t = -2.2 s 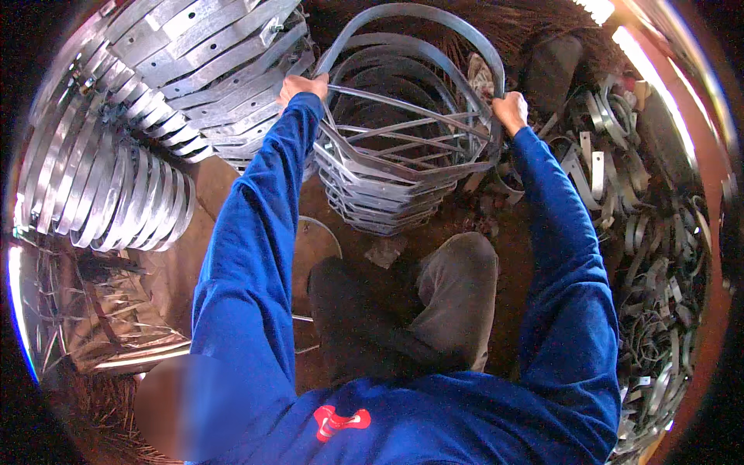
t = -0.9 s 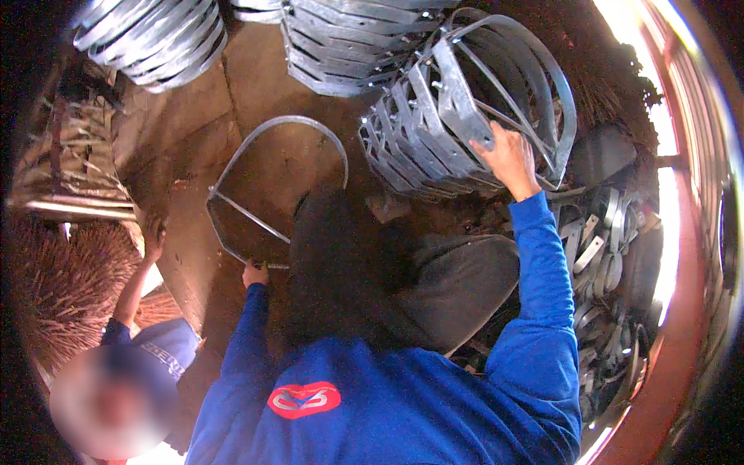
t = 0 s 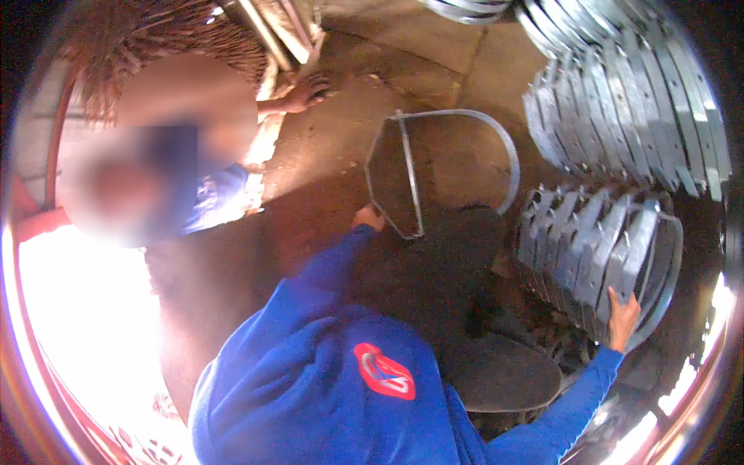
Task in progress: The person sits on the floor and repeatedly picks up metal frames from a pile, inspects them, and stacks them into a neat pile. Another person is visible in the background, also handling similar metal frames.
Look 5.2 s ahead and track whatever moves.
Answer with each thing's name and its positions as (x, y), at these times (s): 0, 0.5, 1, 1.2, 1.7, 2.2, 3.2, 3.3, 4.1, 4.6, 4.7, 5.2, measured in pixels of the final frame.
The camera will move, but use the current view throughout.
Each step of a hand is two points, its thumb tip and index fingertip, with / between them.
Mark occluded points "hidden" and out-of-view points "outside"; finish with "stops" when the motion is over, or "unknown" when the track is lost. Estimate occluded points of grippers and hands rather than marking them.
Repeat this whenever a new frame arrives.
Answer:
D-shaped metal frame with crossbar: (439, 174) (443, 168) (435, 154) (454, 137) (499, 125) (477, 159) (425, 146) (426, 150) (650, 263) (665, 335) (661, 329) (648, 291)
left hand: (388, 215)/(377, 211) (396, 209)/(385, 210) (373, 168)/(364, 175) (402, 128)/(388, 126) (469, 160)/(448, 131) (445, 191)/(451, 137) (467, 77)/(490, 51) (457, 87)/(482, 60) (585, 245)/(575, 233) (644, 314)/(625, 302) (643, 310)/(627, 296) (642, 281)/(625, 258)
right hand: (615, 294)/(625, 290) (619, 286)/(633, 284) (629, 298)/(640, 294) (610, 308)/(626, 304) (553, 275)/(563, 261) (441, 191)/(443, 194) (351, 191)/(337, 190) (349, 194)/(337, 193) (624, 330)/(621, 329) (664, 385)/(666, 386) (663, 374)/(666, 373) (653, 330)/(653, 331)

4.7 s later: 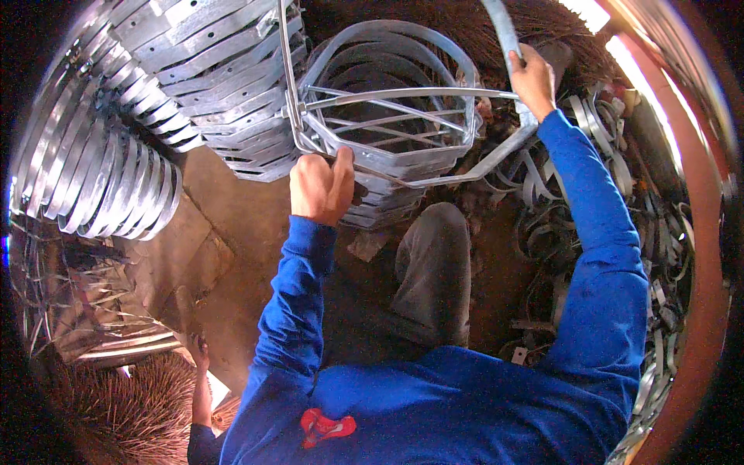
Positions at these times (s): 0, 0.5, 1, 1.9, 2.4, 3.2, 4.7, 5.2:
D-shaped metal frame with crossbar: (409, 88) (411, 80) (292, 208) stops
left hand: (349, 152)/(329, 179) (357, 121)/(334, 143) (341, 173)/(317, 193) (287, 317)/(279, 319) (281, 366)/(273, 372) (270, 429)/(273, 438) outside outside
right hand: (513, 52)/(515, 46) (471, 65)/(474, 63) (429, 144)/(419, 117) (427, 163)/(441, 135) (425, 163)/(449, 137) (420, 165)/(439, 134) (350, 117)/(348, 85) (361, 119)/(360, 90)

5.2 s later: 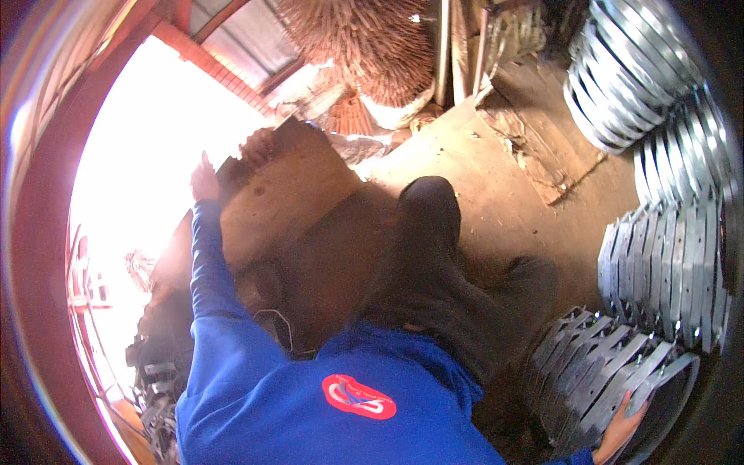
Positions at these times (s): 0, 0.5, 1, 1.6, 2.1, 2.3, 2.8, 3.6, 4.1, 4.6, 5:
D-shaped metal frame with crossbar: hidden hidden hidden hidden hidden hidden (359, 96) (409, 105) (435, 126) (443, 129) (442, 114)
D-shaped metal frame with crossbar: hidden hidden hidden hidden hidden hidden (357, 109) (402, 118) (425, 144) (436, 145) (433, 130)
left hand: (210, 165)/(202, 151) (229, 160)/(223, 153) (237, 141)/(239, 152) (230, 152)/(234, 141) (227, 151)/(224, 146) (223, 151)/(223, 145) (232, 148)/(231, 156) (345, 80)/(352, 37) (412, 104)/(424, 75) (423, 110)/(438, 77) (435, 81)/(447, 54)

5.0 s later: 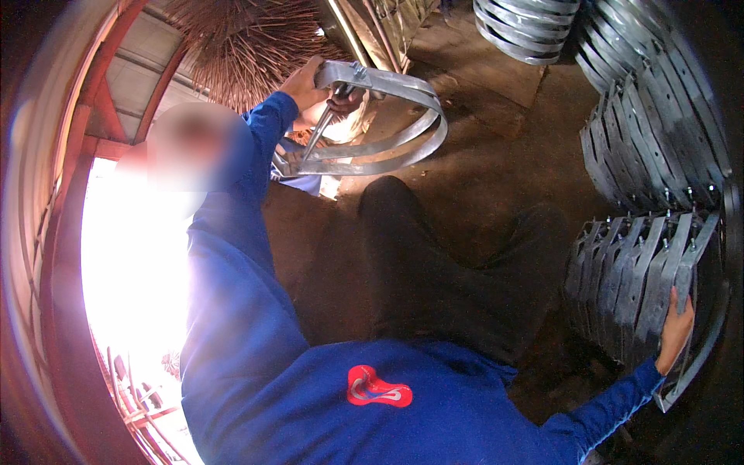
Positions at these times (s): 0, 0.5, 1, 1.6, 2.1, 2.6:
D-shaped metal frame with crossbar: (363, 112) (395, 109) (412, 124) (408, 141) (490, 124) (590, 142)
D-shaped metal frame with crossbar: (363, 130) (392, 128) (403, 142) (384, 178) (386, 169) (440, 131)
left hand: (328, 91)/(326, 61) (423, 104)/(427, 73) (481, 175)/(499, 156) (421, 213)/(437, 187) (395, 214)/(411, 190) (438, 121)/(463, 99)
right hand: (675, 291)/(689, 295) (682, 264)/(695, 267) (482, 106)/(474, 118) (431, 147)/(432, 151) (531, 106)/(504, 120) (606, 110)/(582, 129)

